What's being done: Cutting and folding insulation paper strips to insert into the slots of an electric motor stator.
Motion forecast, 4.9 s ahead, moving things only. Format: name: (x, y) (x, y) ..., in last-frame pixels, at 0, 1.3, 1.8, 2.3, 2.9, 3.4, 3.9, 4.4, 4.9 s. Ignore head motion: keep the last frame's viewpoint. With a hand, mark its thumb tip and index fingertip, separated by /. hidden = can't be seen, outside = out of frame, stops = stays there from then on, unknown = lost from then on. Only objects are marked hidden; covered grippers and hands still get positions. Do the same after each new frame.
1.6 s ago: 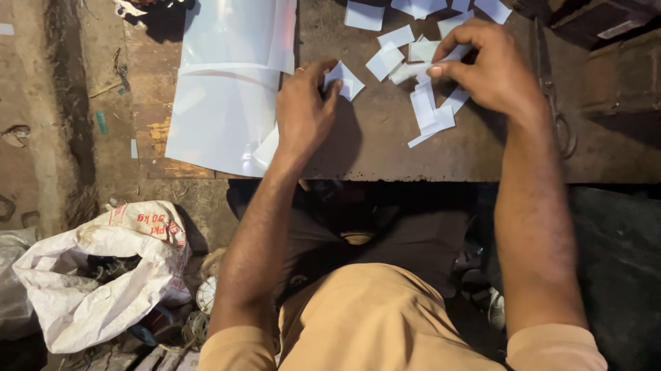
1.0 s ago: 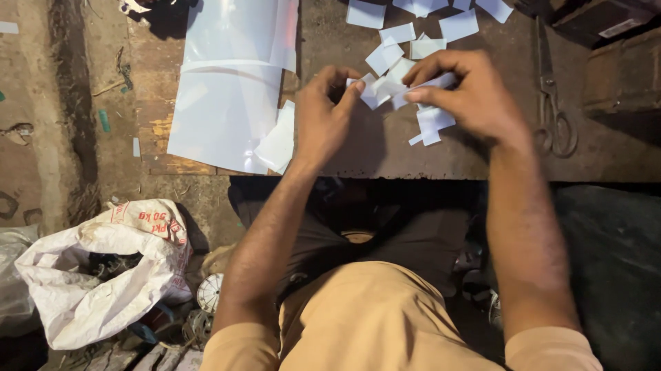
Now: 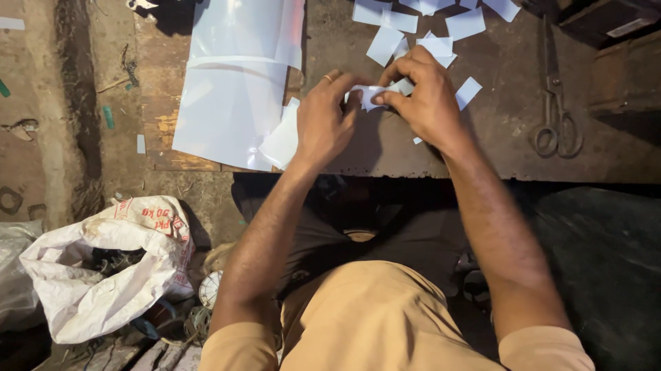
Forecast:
bunch of small white insulation paper pieces: (380, 95) (438, 46) (402, 32) (406, 53) (504, 47) (467, 109) (442, 103) (479, 101) (449, 118)
left hand: (359, 92)/(365, 82) (370, 20)/(368, 6) (358, 20)/outside (363, 21)/outside (428, 45)/(436, 18) (430, 41)/(420, 30) (393, 140)/(401, 126) (381, 138)/(393, 126) (382, 142)/(394, 136)
right hand: (375, 101)/(385, 82) (430, 42)/(437, 25) (396, 37)/(408, 14) (398, 64)/(406, 33) (493, 44)/(509, 19) (462, 114)/(466, 88) (465, 98)/(460, 86) (470, 111)/(476, 86) (442, 124)/(459, 103)

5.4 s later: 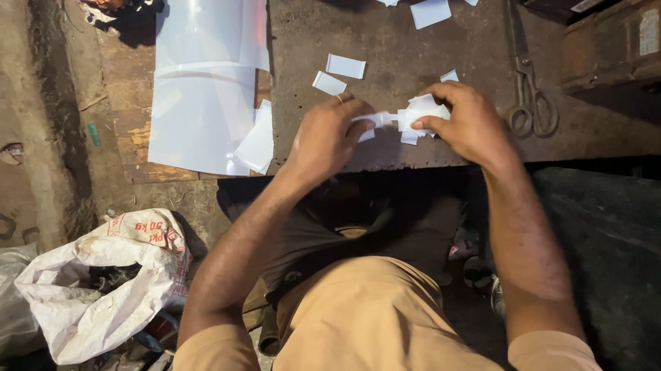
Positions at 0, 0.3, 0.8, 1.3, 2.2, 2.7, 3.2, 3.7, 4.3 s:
bunch of small white insulation paper pieces: (420, 115) (416, 107) (423, 73) (404, 77) (452, 41) (438, 49) (408, 54) (468, 29) (405, 40)
left hand: (371, 126)/(369, 113) (379, 98)/(372, 91) (336, 70)/(329, 50) (385, 69)/(385, 60) (385, 47)/(385, 13) (370, 45)/(382, 28) (388, 42)/(376, 24) (380, 17)/outside (377, 31)/(373, 19)
right hand: (414, 126)/(421, 101) (411, 111)/(414, 101) (414, 77)/(422, 49) (395, 79)/(399, 72) (445, 44)/(452, 27) (431, 51)/(442, 32) (406, 58)/(412, 39) (459, 26)/(467, 15) (398, 37)/(403, 14)

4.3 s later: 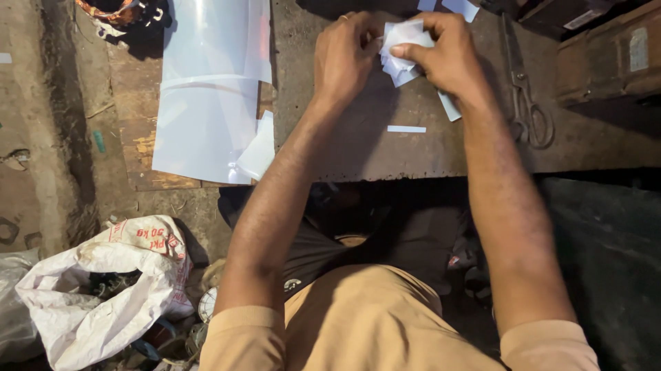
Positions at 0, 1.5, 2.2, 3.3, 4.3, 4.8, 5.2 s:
bunch of small white insulation paper pieces: (405, 49) (494, 49) (458, 59) (467, 60) (445, 72) (475, 83) (622, 49)
left hand: (378, 41)/(374, 29) (445, 23)/(442, 13) (399, 60)/(393, 32) (392, 73)/(391, 57) (418, 69)/(421, 59) (434, 74)/(439, 64) (428, 75)/(428, 69)
right hand: (398, 46)/(403, 25) (491, 48)/(493, 49) (457, 54)/(461, 46) (458, 65)/(470, 37) (436, 76)/(440, 70) (463, 88)/(471, 67) (583, 64)/(594, 51)

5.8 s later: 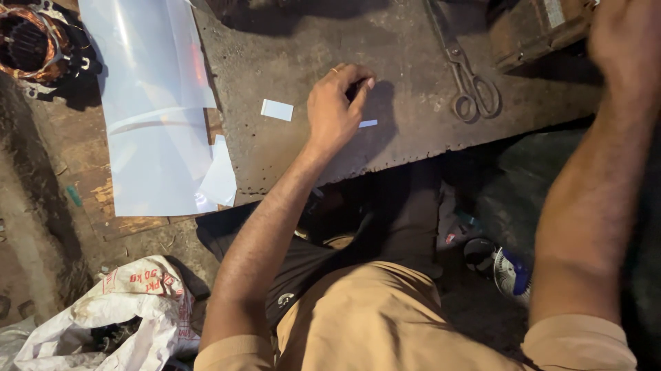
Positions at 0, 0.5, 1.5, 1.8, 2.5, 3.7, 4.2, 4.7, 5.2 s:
left hand: (370, 82)/(370, 77) (371, 84)/(372, 80) (366, 84)/(366, 77) (291, 101)/(296, 74) (282, 115)/(272, 97) (312, 39)/(293, 24) outside/(290, 1) (306, 6)/(304, 19) (332, 52)/(296, 23)

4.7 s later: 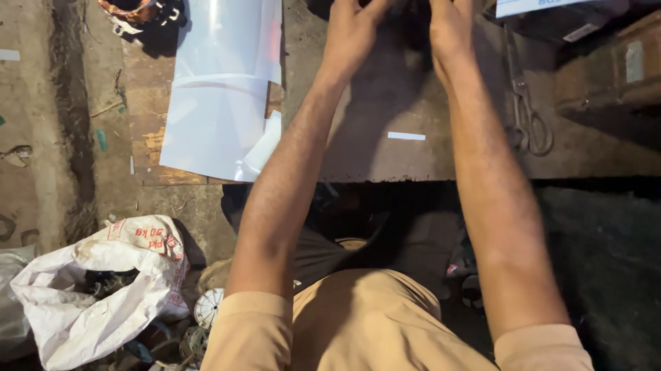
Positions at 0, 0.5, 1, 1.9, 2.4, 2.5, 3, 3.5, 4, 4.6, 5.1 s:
large metal scissors: (522, 95) (522, 95) (522, 95) (522, 95) (522, 95) (522, 95) (522, 95) (522, 95) (539, 71) (523, 109) (516, 116)
black motor stator with label: (398, 8) (412, 9) (394, 25) stops
square white insulation paper piece: hidden hidden hidden hidden (251, 110) (259, 109) (291, 92) (296, 84) stops
white insulation paper offcut: hidden hidden hidden (249, 131) (291, 124) (298, 123) (308, 123) (329, 125) (373, 141) (324, 122) (280, 95)
left hand: outside/(380, 2) (407, 36)/(378, 1) (253, 145)/(231, 125) (249, 125)/(240, 120) (280, 126)/(266, 107) (285, 128)/(273, 106) (302, 126)/(295, 104) (319, 128)/(322, 106) (361, 142)/(370, 131) (328, 130)/(327, 112) (280, 104)/(271, 75)
right hand: outside (443, 8)/(421, 13) (301, 108)/(307, 87) (293, 112)/(296, 98) (303, 111)/(304, 89) (311, 108)/(314, 87) (338, 87)/(342, 67) (513, 118)/(519, 113) (537, 144)/(539, 128) (520, 161)/(522, 142) (522, 179)/(516, 159)

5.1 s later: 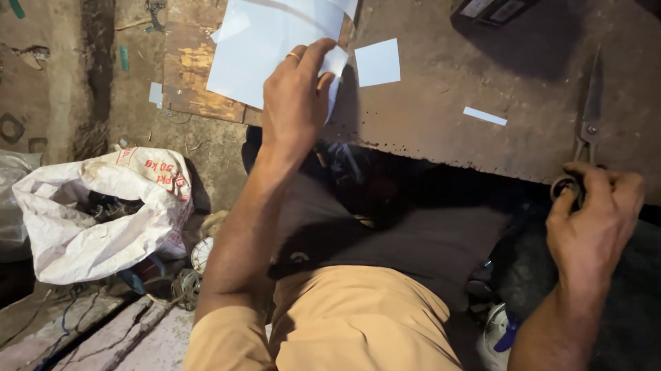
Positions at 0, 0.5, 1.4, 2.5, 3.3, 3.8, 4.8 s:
black motor stator with label: (494, 10) (494, 10) (494, 10) (494, 10) (494, 10) (494, 10) (455, 56)
square white insulation paper piece: (377, 62) (377, 62) (317, 43) (321, 52) stops
white insulation paper offcut: (333, 64) (331, 62) (312, 80) (312, 80) hidden hidden hidden
tapered white insulation paper piece: hidden hidden (308, 109) (279, 103) (272, 99) (283, 101) (399, 126)
left hand: (331, 74)/(330, 38) (332, 79)/(325, 36) (305, 139)/(315, 123) (266, 99)/(252, 83) (274, 91)/(255, 79) (300, 103)/(278, 86) (391, 138)/(386, 112)
right hand: (573, 205)/(573, 183) (562, 172)/(557, 142) (365, 91)/(338, 68) (355, 85)/(337, 66) (360, 78)/(321, 44) (470, 69)/(459, 49) (515, 20)/(482, 32)

